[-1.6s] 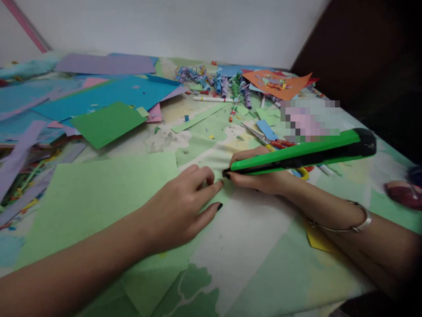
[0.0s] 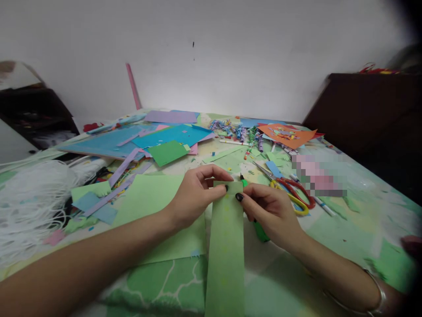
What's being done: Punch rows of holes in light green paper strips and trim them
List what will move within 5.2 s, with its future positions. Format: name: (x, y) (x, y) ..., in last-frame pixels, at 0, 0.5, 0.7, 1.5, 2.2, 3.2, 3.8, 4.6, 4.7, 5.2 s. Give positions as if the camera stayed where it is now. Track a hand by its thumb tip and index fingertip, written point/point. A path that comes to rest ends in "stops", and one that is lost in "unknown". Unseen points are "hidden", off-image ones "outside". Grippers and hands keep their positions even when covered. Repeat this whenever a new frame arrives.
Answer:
light green dotted paper strip: (226, 247) (230, 248) (232, 248) (230, 251) (234, 251) (238, 250) (241, 247) (239, 242) (240, 242) (239, 246)
left hand: (227, 189)/(231, 181) (232, 194)/(231, 184) (231, 194)/(234, 183) (226, 199)/(235, 189) (231, 202)/(237, 191) (229, 187)/(240, 190) (239, 200)/(241, 190) (239, 192)/(237, 186) (239, 191)/(237, 189) (239, 194)/(236, 197)
right hand: (239, 196)/(241, 209) (242, 197)/(246, 210) (241, 196)/(245, 209) (238, 201)/(250, 220) (238, 201)/(240, 210) (239, 202)/(241, 210) (241, 199)/(239, 206) (243, 193)/(242, 200) (243, 192)/(243, 200) (241, 199)/(241, 204)

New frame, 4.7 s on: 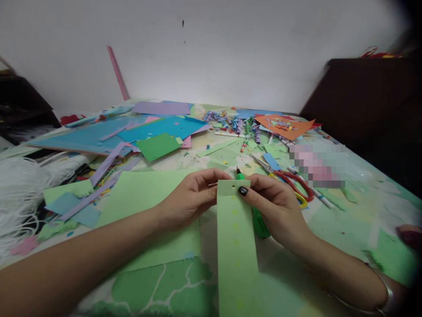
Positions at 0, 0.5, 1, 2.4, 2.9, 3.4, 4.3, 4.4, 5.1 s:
left hand: (235, 187)/(233, 185) (235, 191)/(232, 194) (232, 190)/(231, 194) (234, 192)/(231, 196) (237, 191)/(232, 196) (236, 191)/(234, 192) (235, 194)/(231, 196) (234, 194)/(229, 195) (232, 193)/(232, 197)
right hand: (239, 188)/(239, 196) (237, 196)/(237, 201) (236, 198)/(236, 203) (237, 197)/(237, 203) (238, 198)/(239, 198) (236, 196)/(241, 196) (236, 198)/(242, 193) stops

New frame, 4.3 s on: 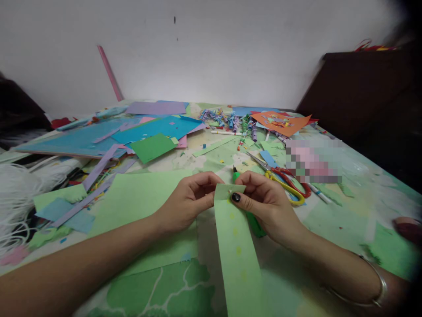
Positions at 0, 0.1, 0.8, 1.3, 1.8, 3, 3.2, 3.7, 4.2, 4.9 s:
light green dotted paper strip: (237, 247) (236, 246) (240, 248) (236, 250) (225, 244) (225, 248) (232, 248) stops
left hand: (230, 194)/(226, 195) (229, 193)/(224, 195) (227, 193)/(228, 196) (219, 188)/(221, 193) (225, 189)/(220, 189) (226, 195)/(220, 198) (223, 197)/(218, 206) (226, 195)/(226, 195) (223, 193)/(221, 192) (225, 196)/(223, 193)
right hand: (231, 198)/(238, 193) (230, 197)/(237, 193) (230, 200)/(232, 199) (227, 205)/(231, 203) (231, 193)/(234, 191) (227, 201)/(240, 195) (225, 199)/(237, 195) (225, 198)/(237, 195) (225, 199)/(232, 195) (226, 196)/(231, 195)

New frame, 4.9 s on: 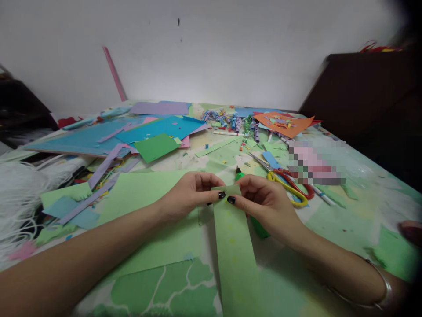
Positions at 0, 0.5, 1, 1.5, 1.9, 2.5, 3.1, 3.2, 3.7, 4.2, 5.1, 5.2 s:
light green dotted paper strip: (235, 248) (233, 248) (232, 246) (232, 246) (224, 245) (223, 199) (222, 160) (222, 165) (219, 162) (218, 163) stops
red and yellow handled scissors: (280, 176) (280, 176) (280, 176) (280, 176) (280, 176) (280, 176) (279, 177) (278, 177) (280, 170) (276, 164) (263, 181) (263, 181)
left hand: (228, 196)/(226, 193) (227, 195)/(227, 187) (226, 196)/(225, 192) (229, 196)/(223, 195) (224, 192)/(222, 194) (210, 174)/(217, 165) (224, 189)/(221, 167) (226, 190)/(222, 168) (224, 185)/(223, 166) (219, 184)/(221, 165) (215, 186)/(221, 168) (214, 186)/(220, 167)

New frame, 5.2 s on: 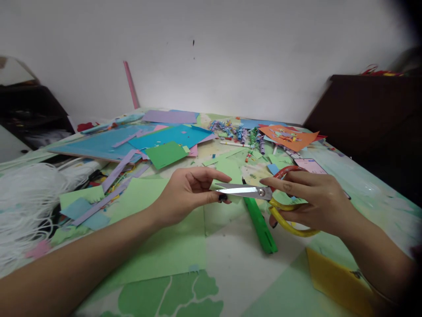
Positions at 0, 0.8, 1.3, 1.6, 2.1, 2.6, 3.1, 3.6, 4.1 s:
light green dotted paper strip: (228, 173) (227, 176) (226, 170) (225, 170) (224, 171) (224, 171) (226, 169) (222, 174) (218, 178)
red and yellow handled scissors: (270, 195) (271, 191) (273, 193) (273, 192) (274, 192) (274, 191) (266, 197) (271, 185) (271, 185)
left hand: (224, 197)/(231, 180) (226, 200)/(231, 183) (223, 193)/(227, 176) (220, 190)/(227, 178) (218, 190)/(227, 182) (218, 188)/(227, 180) (220, 189)/(229, 184) (212, 177)/(218, 181) (208, 174)/(203, 189)
right hand: (275, 198)/(262, 182) (275, 195)/(267, 181) (277, 198)/(265, 179) (277, 194)/(267, 180) (280, 193)/(269, 181) (280, 193)/(269, 180) (268, 206)/(256, 180) (261, 203)/(260, 177) (263, 202)/(256, 182)

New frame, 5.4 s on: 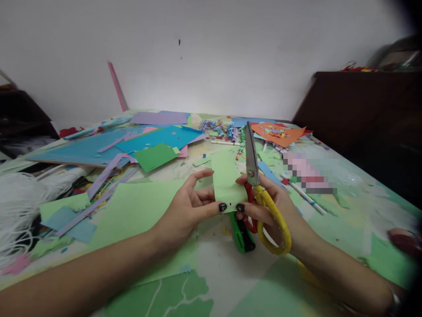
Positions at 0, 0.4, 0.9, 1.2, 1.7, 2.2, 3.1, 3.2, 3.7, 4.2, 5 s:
light green dotted paper strip: (226, 179) (228, 185) (221, 182) (197, 179) (178, 163) (132, 169) (118, 182) (112, 184) (97, 184) (101, 177) (146, 150)
red and yellow handled scissors: (256, 189) (257, 189) (257, 189) (252, 189) (247, 191) (240, 207) (240, 204) (240, 202) (239, 202) (241, 201) (255, 181)
left hand: (229, 203)/(216, 174) (227, 204)/(218, 183) (230, 211)/(236, 197) (235, 223)/(240, 202) (225, 208)/(228, 184) (213, 187)/(212, 168) (205, 183)/(202, 180) (201, 177)/(199, 177) (196, 177)/(193, 174) (196, 174)/(192, 172) (204, 180)/(200, 165)
right hand: (238, 204)/(239, 182) (239, 206)/(238, 180) (237, 206)/(239, 178) (235, 209)/(241, 181) (235, 207)/(237, 192) (231, 219)/(237, 199) (235, 212)/(237, 193) (234, 210)/(237, 191) (234, 210)/(238, 190) (237, 205)/(241, 191) (247, 188)/(252, 181)

